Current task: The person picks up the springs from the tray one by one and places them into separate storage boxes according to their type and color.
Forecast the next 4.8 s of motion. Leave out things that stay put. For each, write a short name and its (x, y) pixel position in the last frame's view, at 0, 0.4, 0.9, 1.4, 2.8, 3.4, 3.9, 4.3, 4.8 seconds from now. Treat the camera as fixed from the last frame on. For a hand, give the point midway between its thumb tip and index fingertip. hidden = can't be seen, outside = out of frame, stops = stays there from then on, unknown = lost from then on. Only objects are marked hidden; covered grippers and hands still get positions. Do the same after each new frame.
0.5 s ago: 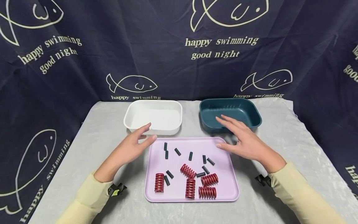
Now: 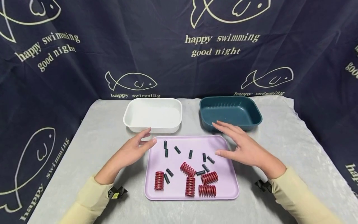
small dark green spring: (210, 159) (210, 159) (210, 159) (210, 159) (210, 159) (210, 159) (210, 159) (216, 147) (224, 118)
left hand: (156, 134) (155, 138) (155, 144) (154, 148) stops
right hand: (219, 139) (217, 145) (214, 154) (214, 156) (212, 156) (212, 158) (213, 158) (219, 145) (227, 116)

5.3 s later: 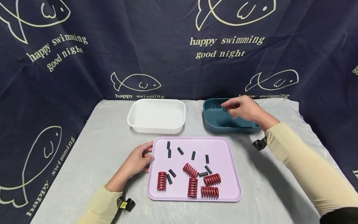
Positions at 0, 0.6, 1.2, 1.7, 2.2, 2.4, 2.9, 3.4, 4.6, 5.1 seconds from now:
small dark green spring: (225, 110) (226, 112) (226, 118) (221, 125) hidden hidden hidden hidden hidden hidden
small dark green spring: (181, 151) (181, 151) (181, 151) (181, 151) (181, 151) (181, 151) (181, 151) (180, 150) (194, 141) (203, 126)
right hand: (230, 110) (229, 111) (231, 118) (222, 113) (196, 133) (189, 142) (182, 150) (182, 153) (199, 141) (206, 127)

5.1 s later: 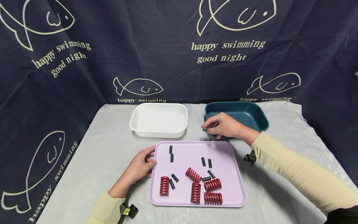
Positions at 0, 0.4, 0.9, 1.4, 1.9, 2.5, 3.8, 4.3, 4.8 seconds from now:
small dark green spring: (205, 129) (213, 118) (220, 118) (222, 122) (223, 128) hidden hidden hidden hidden
right hand: (208, 130) (216, 119) (224, 117) (226, 121) (227, 120) (208, 119) (174, 149) (174, 152) (175, 153)

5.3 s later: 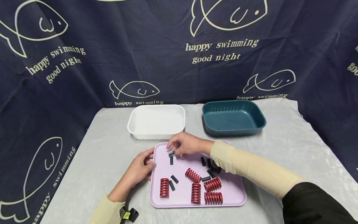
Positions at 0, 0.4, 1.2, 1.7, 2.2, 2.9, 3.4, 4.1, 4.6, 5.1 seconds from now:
small dark green spring: (172, 153) (176, 153) (201, 125) (215, 111) (218, 111) (218, 117) (220, 119) stops
small dark green spring: (172, 161) (176, 160) (197, 158) stops
right hand: (176, 152) (181, 152) (205, 125) (219, 111) (222, 110) (223, 116) (224, 114) (216, 120) (211, 146) (212, 159)

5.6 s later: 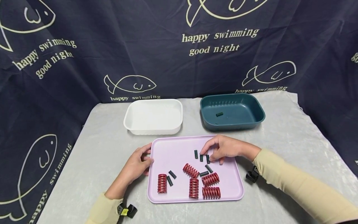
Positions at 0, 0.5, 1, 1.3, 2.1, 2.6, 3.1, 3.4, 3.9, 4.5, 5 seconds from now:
small dark green spring: (208, 159) (208, 160) (207, 161) (208, 159) (215, 126) (219, 109) (220, 108) (218, 111) (215, 113) stops
right hand: (210, 158) (210, 159) (211, 159) (213, 156) (219, 126) (225, 109) (225, 106) (223, 111) (221, 113) (219, 107) (211, 116)

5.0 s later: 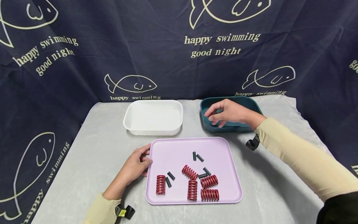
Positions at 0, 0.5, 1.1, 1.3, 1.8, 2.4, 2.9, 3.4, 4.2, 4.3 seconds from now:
small dark green spring: (200, 158) (200, 158) (200, 158) (200, 158) (200, 157) (201, 155) (206, 148) (215, 125) (219, 109) (221, 108)
right hand: (211, 118) (209, 130) (205, 149) (203, 154) (202, 158) (206, 156) (210, 147) (217, 125) (221, 108) (221, 107)

